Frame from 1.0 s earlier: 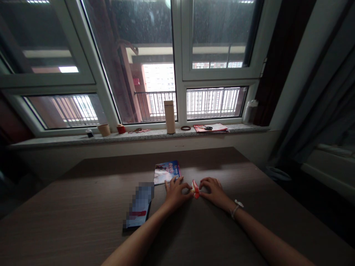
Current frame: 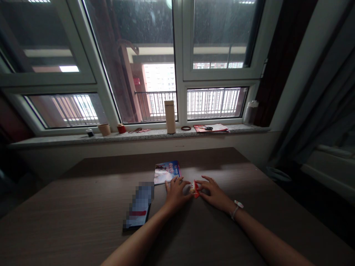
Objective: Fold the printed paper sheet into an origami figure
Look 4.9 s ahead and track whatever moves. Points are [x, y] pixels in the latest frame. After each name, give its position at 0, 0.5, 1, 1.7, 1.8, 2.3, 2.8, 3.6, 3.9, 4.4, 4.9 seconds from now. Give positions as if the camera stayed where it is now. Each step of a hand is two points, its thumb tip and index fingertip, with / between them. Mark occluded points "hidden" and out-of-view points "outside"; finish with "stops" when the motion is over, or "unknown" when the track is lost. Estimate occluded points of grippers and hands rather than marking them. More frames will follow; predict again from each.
left hand: [192, 195]/[190, 184] [191, 190]/[190, 184] [188, 189]/[190, 187] [188, 189]/[190, 185] [189, 190]/[190, 185] [189, 190]/[191, 186] [190, 189]/[191, 186] [188, 191]/[190, 187] [188, 191]/[190, 187] [188, 191]/[190, 186] [191, 192]/[192, 187]
right hand: [200, 193]/[197, 193] [199, 193]/[196, 190] [200, 191]/[195, 188] [200, 191]/[196, 189] [200, 191]/[196, 189] [200, 193]/[196, 192] [199, 193]/[196, 191] [198, 193]/[193, 183] [198, 192]/[193, 185] [201, 190]/[199, 190] [201, 193]/[199, 192]

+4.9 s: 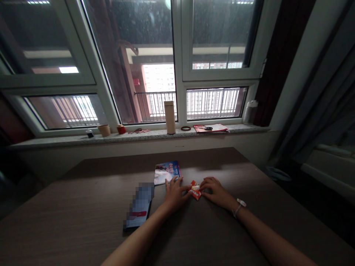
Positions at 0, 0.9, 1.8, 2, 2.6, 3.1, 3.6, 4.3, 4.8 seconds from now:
right hand: [201, 193]/[199, 192] [201, 189]/[199, 190] [202, 194]/[197, 187] [202, 192]/[197, 187] [200, 188]/[196, 185] [199, 188]/[195, 185] [200, 190]/[196, 184] [199, 190]/[198, 189] [199, 190]/[198, 188]

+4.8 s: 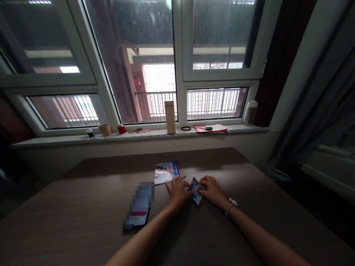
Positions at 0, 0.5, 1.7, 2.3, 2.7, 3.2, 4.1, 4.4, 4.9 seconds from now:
left hand: [191, 191]/[191, 189] [190, 192]/[191, 189] [191, 192]/[191, 189] [193, 194]/[190, 186] [196, 200]/[191, 186] stops

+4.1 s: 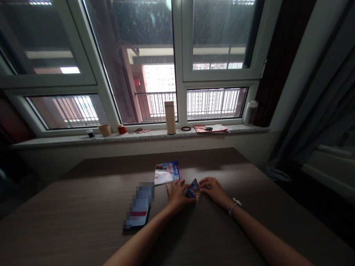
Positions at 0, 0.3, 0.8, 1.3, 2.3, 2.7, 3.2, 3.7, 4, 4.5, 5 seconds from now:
right hand: [199, 190]/[199, 189] [200, 189]/[200, 190] [199, 187]/[199, 187] [199, 187]/[197, 184] [200, 183]/[199, 184] [200, 183]/[198, 183] [200, 182]/[199, 183] [200, 182]/[199, 181] [200, 181]/[201, 182] [201, 179]/[200, 181] [201, 183]/[200, 184]

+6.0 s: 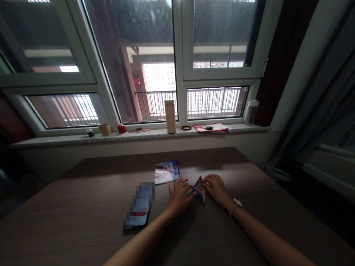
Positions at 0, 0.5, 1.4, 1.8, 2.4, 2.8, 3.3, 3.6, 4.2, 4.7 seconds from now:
right hand: [203, 184]/[202, 185] [204, 186]/[204, 187] [203, 187]/[202, 188] [200, 191]/[200, 190] [200, 189]/[201, 190] [202, 188]/[202, 189] [200, 191]/[199, 191] [198, 196]/[200, 192] [197, 199]/[200, 191] [195, 200]/[200, 191]

